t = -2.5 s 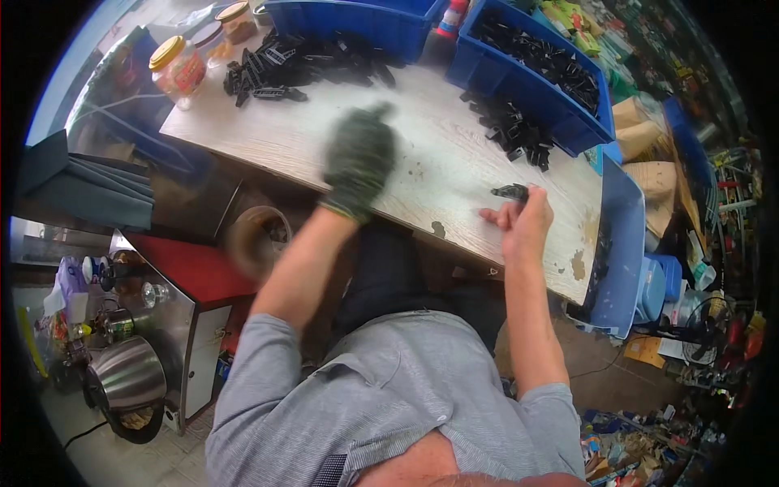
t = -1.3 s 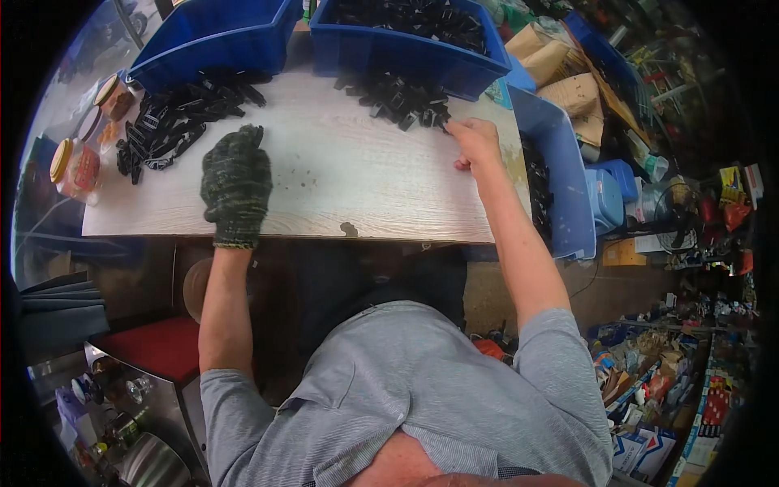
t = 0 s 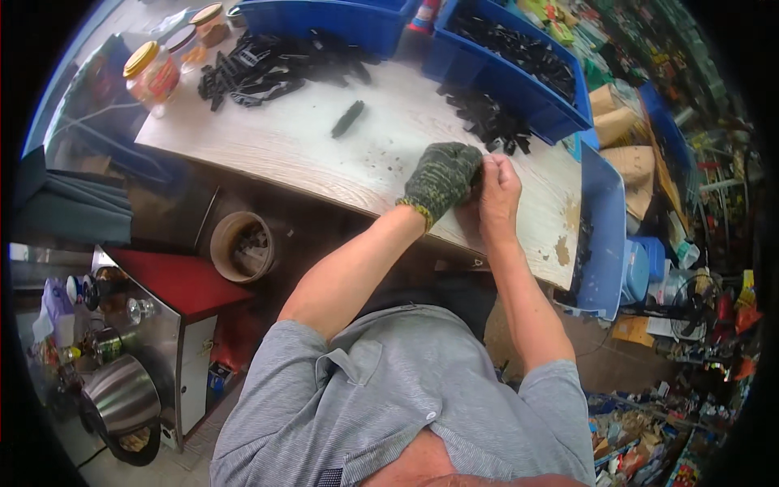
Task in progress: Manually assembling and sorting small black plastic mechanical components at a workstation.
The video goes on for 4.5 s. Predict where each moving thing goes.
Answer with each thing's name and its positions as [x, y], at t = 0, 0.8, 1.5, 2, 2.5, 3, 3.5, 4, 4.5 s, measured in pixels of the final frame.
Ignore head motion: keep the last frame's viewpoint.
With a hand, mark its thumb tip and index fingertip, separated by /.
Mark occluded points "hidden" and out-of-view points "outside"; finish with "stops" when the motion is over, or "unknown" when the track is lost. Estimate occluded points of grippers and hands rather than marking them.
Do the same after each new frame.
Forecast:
long black plastic part: [348, 118] [473, 180] [546, 187] [580, 193] hidden hidden hidden hidden hidden
small black plastic lever: hidden [486, 170] [555, 187] [588, 198] hidden hidden hidden hidden hidden
long black plastic part: hidden hidden hidden [301, 89] [372, 114] [365, 115] [365, 115] [365, 115] [415, 127]
small black plastic lever: hidden hidden hidden hidden hidden [519, 159] [494, 175] [475, 171] [495, 176]
left hand: [471, 168]/[472, 168] [459, 179]/[461, 170] [482, 186]/[478, 160] [291, 91]/[288, 81] [364, 115]/[368, 98] [468, 164]/[472, 143] [481, 167]/[484, 155] [443, 146]/[436, 129] [406, 135]/[402, 128]
right hand: [487, 154]/[478, 161] [500, 159]/[481, 173] [498, 166]/[490, 184] [596, 191]/[584, 197] [524, 153]/[523, 160] [519, 156]/[516, 164] [498, 167]/[491, 180] [487, 162]/[475, 173] [506, 166]/[492, 179]

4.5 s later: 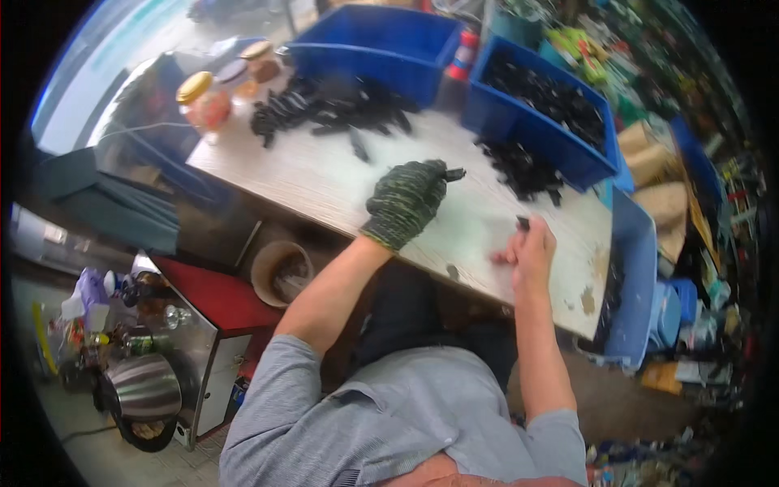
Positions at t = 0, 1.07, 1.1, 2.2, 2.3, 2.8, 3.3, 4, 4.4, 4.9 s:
long black plastic part: [359, 146] [359, 146] [359, 146] [435, 162] [447, 175] [437, 173] [437, 173] [511, 232] [519, 230] [532, 231]
small black plastic lever: hidden hidden hidden [551, 194] [550, 195] [538, 212] [533, 216] [525, 222] [526, 227] [541, 233]
left hand: [440, 183]/[436, 176] [518, 231]/[513, 209] [517, 232]/[512, 210] [428, 167]/[432, 152] [440, 175]/[442, 161] [502, 220]/[500, 198] [503, 233]/[498, 227] [498, 229]/[500, 219] [501, 234]/[506, 216] [448, 172]/[441, 152]
right hand: [534, 214]/[520, 227] [532, 219]/[522, 235] [531, 219]/[521, 235] [558, 193]/[561, 203] [552, 191]/[557, 202] [542, 206]/[538, 216] [516, 212]/[509, 225] [539, 216]/[526, 227] [537, 223]/[529, 241] [552, 224]/[541, 238]

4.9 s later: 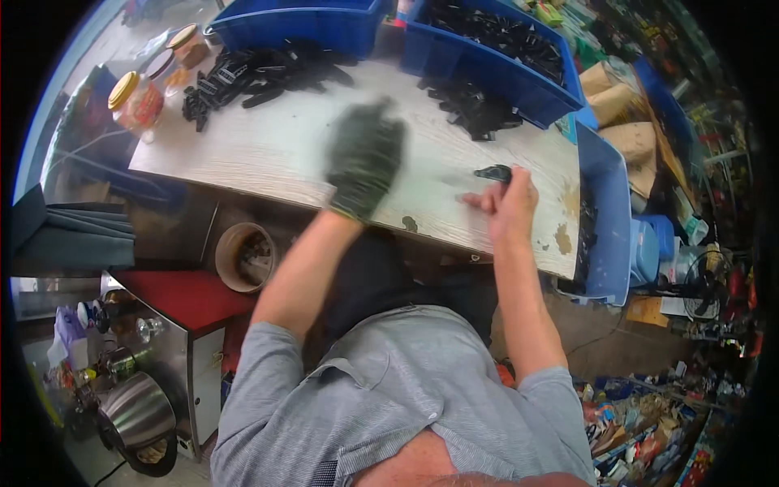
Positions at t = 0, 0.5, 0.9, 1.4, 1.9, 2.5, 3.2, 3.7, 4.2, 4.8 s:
long black plastic part: [263, 96] [313, 112] [350, 126] [369, 128] [383, 130] [380, 127] [433, 159] [456, 173] [456, 173] [543, 153]
small black plastic lever: hidden hidden hidden [476, 139] [452, 164] [460, 169] [471, 159] [467, 168] [465, 171] [552, 160]
left hand: [391, 121]/[381, 100] [279, 104]/[277, 99] [345, 136]/[355, 122] [360, 136]/[364, 117] [425, 165]/[441, 136] [423, 162]/[427, 136] [419, 163]/[421, 149] [449, 176]/[453, 157] [442, 168]/[443, 149] [459, 180]/[456, 158]
right hand: [514, 164]/[503, 179] [574, 164]/[558, 173] [491, 131]/[493, 150] [478, 128]/[486, 147] [458, 156]/[455, 163] [464, 158]/[456, 177] [482, 154]/[468, 170] [478, 160]/[470, 180] [479, 160]/[470, 183] [556, 155]/[546, 159]

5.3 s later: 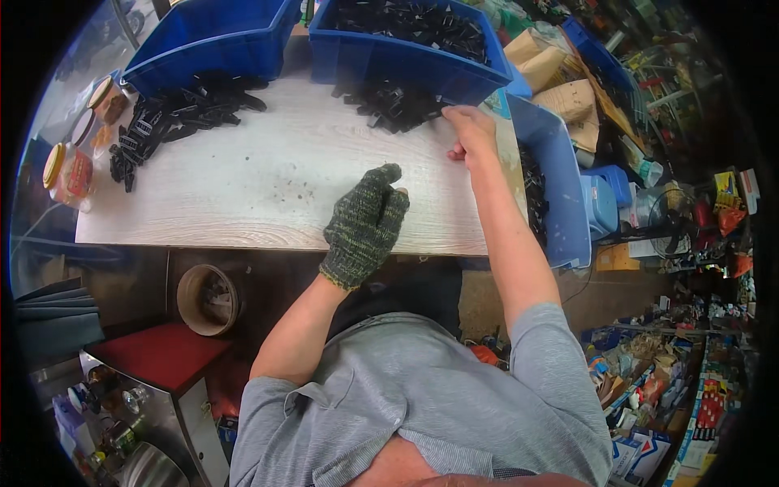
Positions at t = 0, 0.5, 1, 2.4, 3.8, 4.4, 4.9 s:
small black plastic lever: hidden [421, 147] [425, 145] [398, 169] [414, 167] [460, 155] hidden
long black plastic part: hidden hidden hidden [260, 122] [404, 173] [448, 155] hidden
long black plastic part: hidden hidden hidden [177, 139] [177, 139] [217, 133] [254, 131]
left hand: [402, 194]/[395, 171] [405, 196]/[398, 173] [402, 187]/[392, 162] [253, 123]/[248, 116] [396, 173]/[391, 153] [266, 137]/[269, 115] [248, 139]/[252, 129]
right hand: [449, 108]/[450, 114] [437, 123]/[442, 128] [421, 142]/[430, 148] [403, 153]/[397, 172] [426, 158]/[417, 178] [475, 150]/[462, 163] [468, 129]/[468, 135]

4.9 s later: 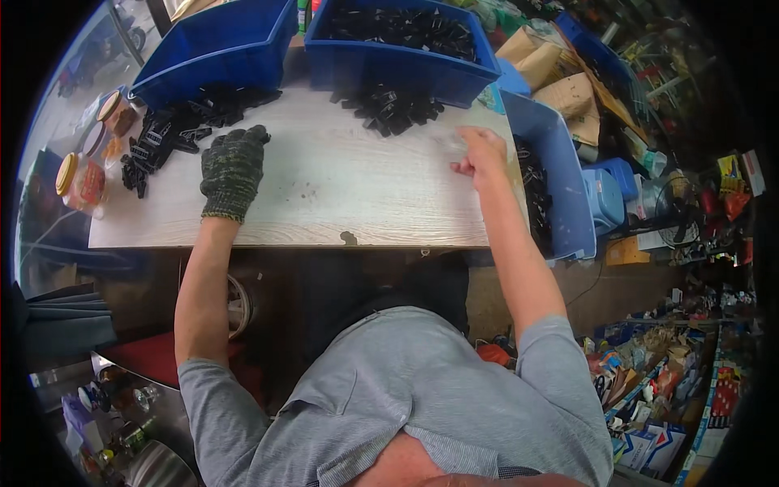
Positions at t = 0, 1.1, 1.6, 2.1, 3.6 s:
long black plastic part: [259, 138] hidden [300, 161] [318, 157] hidden
small black plastic lever: hidden [440, 119] [400, 159] [402, 164] hidden
left hand: [254, 146]/[258, 136] [334, 162]/[332, 147] [392, 175]/[389, 164] [312, 166]/[302, 154] [404, 172]/[399, 159]
right hand: [464, 127]/[465, 133] [444, 119]/[440, 126] [406, 153]/[404, 167] [410, 150]/[405, 168] [420, 158]/[416, 175]

